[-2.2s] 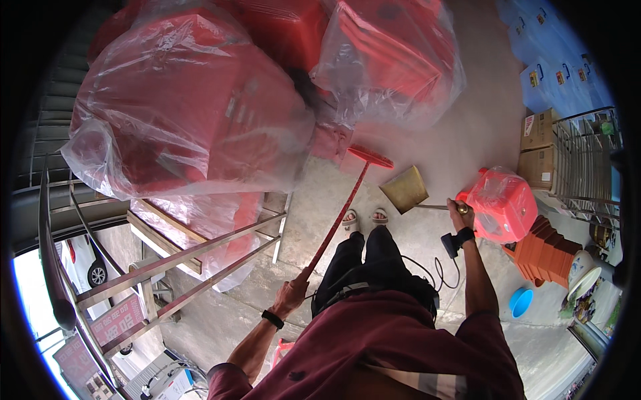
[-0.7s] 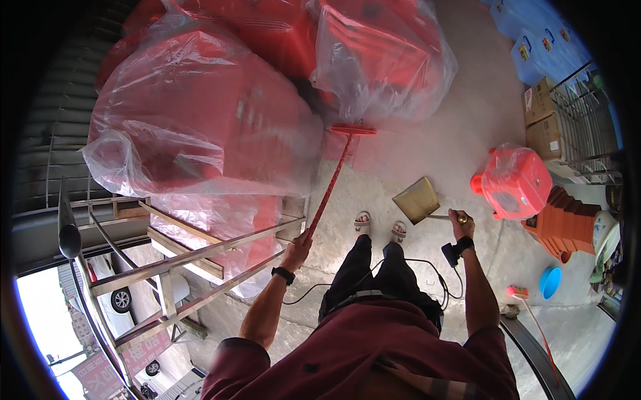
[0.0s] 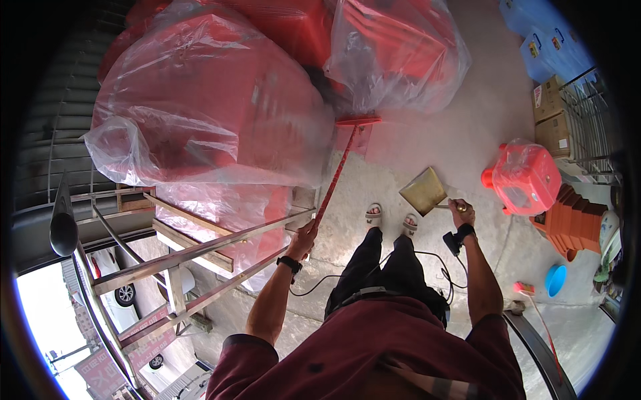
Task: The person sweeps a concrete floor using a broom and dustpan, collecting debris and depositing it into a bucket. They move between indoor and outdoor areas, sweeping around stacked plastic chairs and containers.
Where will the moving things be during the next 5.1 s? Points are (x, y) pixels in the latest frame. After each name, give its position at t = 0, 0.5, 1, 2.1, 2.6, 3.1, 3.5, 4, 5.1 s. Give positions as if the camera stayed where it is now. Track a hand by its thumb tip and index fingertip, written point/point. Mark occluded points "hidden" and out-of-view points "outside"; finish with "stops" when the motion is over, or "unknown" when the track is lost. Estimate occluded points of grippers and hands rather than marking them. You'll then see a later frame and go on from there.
red long-handled broom: (337, 174) (334, 194) (333, 211) (348, 220) (348, 184) (354, 174) (360, 203) (375, 204) (401, 179)
brass-colored metal dustpan: (424, 191) (424, 192) (426, 192) (430, 196) (430, 194) (431, 193) (436, 196) (449, 205) (459, 210)
left hand: (317, 228)/(316, 220) (309, 260)/(309, 250) (311, 275)/(310, 266) (331, 282)/(329, 273) (334, 233)/(337, 233) (337, 227)/(337, 221) (331, 267)/(330, 258) (343, 262)/(340, 250) (367, 234)/(364, 224)
right hand: (448, 200)/(453, 203) (445, 198)/(450, 199) (448, 199)/(451, 200) (451, 199)/(456, 202) (456, 206)/(458, 207) (455, 204)/(458, 204) (460, 203)/(461, 207) (481, 219)/(481, 223) (480, 221)/(481, 225)

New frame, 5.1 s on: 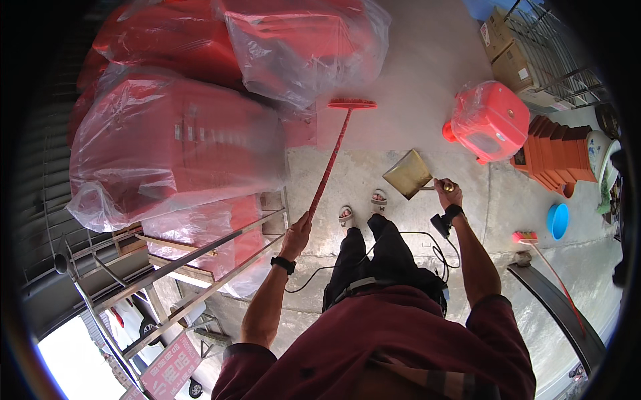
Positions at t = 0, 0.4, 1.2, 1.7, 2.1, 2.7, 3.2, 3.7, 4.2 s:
red long-handled broom: (332, 160) (319, 216) (330, 216) (365, 172) (328, 214) (321, 162) (305, 220) (290, 219) (289, 225)
left hand: (310, 222)/(308, 213) (288, 288)/(286, 276) (285, 284)/(284, 272) (323, 235)/(323, 222) (287, 283)/(286, 271) (301, 220)/(299, 211) (286, 302)/(284, 294) (281, 291)/(278, 282) (285, 296)/(282, 289)
right hand: (434, 179)/(438, 183) (434, 181)/(438, 183) (448, 197)/(450, 200) (440, 190)/(443, 194) (443, 190)/(445, 193) (440, 185)/(443, 189) (437, 179)/(440, 183) (441, 178)/(441, 183) (442, 173)/(442, 177)

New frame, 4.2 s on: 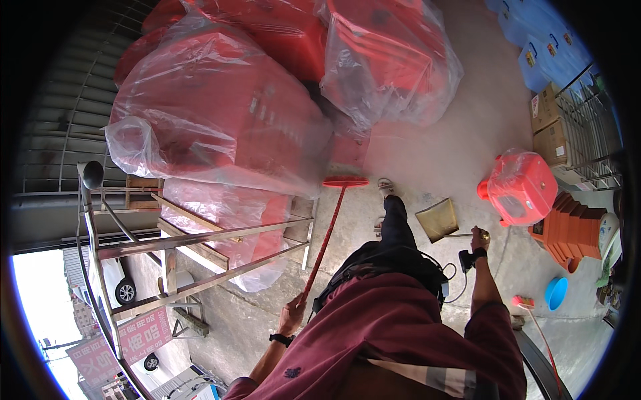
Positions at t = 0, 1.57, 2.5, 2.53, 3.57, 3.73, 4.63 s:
red long-handled broom: (327, 235) (339, 211) (353, 198) (354, 199) (333, 243) (337, 240) (344, 254)
left hand: (304, 302)/(302, 295) (304, 268)/(305, 258) (322, 250)/(324, 241) (323, 250)/(324, 241) (298, 301)/(298, 292) (298, 305)/(299, 295) (324, 320)/(322, 312)
right hand: (473, 225)/(472, 229) (471, 230)/(467, 234) (464, 237)/(462, 239) (464, 238)/(462, 239) (462, 240)/(462, 240) (461, 237)/(462, 238) (457, 240)/(459, 239)

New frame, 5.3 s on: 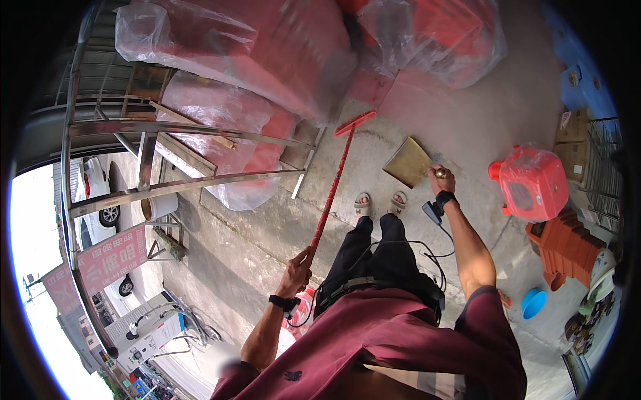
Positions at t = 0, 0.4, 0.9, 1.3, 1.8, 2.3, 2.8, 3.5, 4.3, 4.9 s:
red long-handled broom: (335, 184) (362, 188) (356, 176) (368, 201) (363, 209) (360, 196) (373, 200) (357, 232) (302, 250) (329, 279)
brass-colored metal dustpan: (408, 162) (405, 162) (404, 161) (406, 163) (404, 166) (403, 178) (406, 189) (404, 205) (383, 218) (367, 232)
left hand: (313, 256)/(312, 248) (360, 250)/(362, 239) (342, 247)/(343, 236) (329, 268)/(336, 260) (325, 265)/(332, 254) (325, 256)/(330, 238) (336, 257)/(340, 241) (326, 298)/(329, 282) (291, 305)/(292, 293) (308, 335)/(311, 323)
right hand: (429, 168)/(432, 168) (416, 152)/(423, 155) (416, 144)/(421, 148) (421, 146)/(427, 150) (430, 154)/(437, 157) (436, 172)/(439, 175) (438, 187)/(441, 190) (426, 206)/(432, 208) (407, 229)/(409, 227) (378, 230)/(382, 230)

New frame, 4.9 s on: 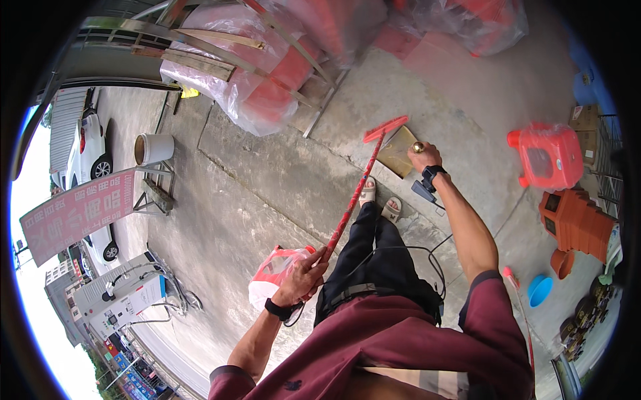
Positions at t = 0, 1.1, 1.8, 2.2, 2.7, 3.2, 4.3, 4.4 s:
red long-handled broom: (360, 187) (360, 195) (430, 130) (390, 192) (386, 193) (382, 253) (492, 214) (497, 199)
brass-colored metal dustpan: (399, 152) (411, 171) (433, 188) (429, 189) (420, 206) (417, 228) (447, 285) (448, 284)
left hand: (323, 267)/(327, 254) (333, 276)/(331, 259) (394, 171)/(395, 154) (321, 246)/(330, 228) (316, 236)/(325, 219) (302, 283)/(309, 268) (450, 235)/(454, 227) (460, 220)/(463, 215)
right hand: (413, 149)/(415, 152) (431, 171)/(433, 174) (451, 204)/(449, 204) (448, 199)/(447, 202) (432, 224)/(437, 228) (423, 244)/(430, 249) (444, 318)/(443, 316) (446, 318)/(444, 316)

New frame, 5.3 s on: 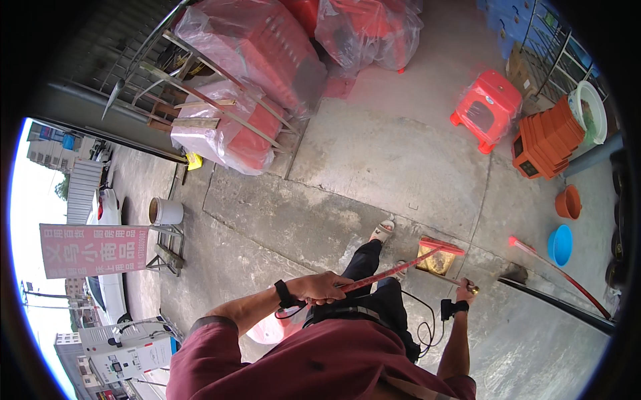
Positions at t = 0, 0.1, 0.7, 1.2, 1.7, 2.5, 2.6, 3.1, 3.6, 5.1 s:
red long-handled broom: (386, 273) (381, 275) (351, 277) (307, 269) (292, 269) (281, 267) (277, 266) (232, 262) (204, 256) (165, 244)
brass-colored metal dustpan: (436, 258) (436, 256) (408, 247) (344, 223) (310, 219) (306, 219) (299, 218) (236, 214) (199, 217) (173, 214)
left hand: (345, 297)/(356, 283) (342, 306)/(354, 289) (304, 326)/(314, 308) (280, 327)/(286, 309) (284, 331)/(284, 311) (272, 325)/(273, 305) (267, 326)/(269, 306) (234, 320)/(231, 305) (206, 309)/(203, 298) (155, 281)/(157, 272)
right hand: (463, 279)/(461, 280) (465, 279)/(463, 279) (440, 260)/(441, 262) (373, 217)/(376, 223) (327, 201)/(333, 205) (314, 194)/(314, 197) (305, 197)/(305, 200) (241, 204)/(241, 205) (205, 205)/(206, 206) (176, 209)/(176, 210)

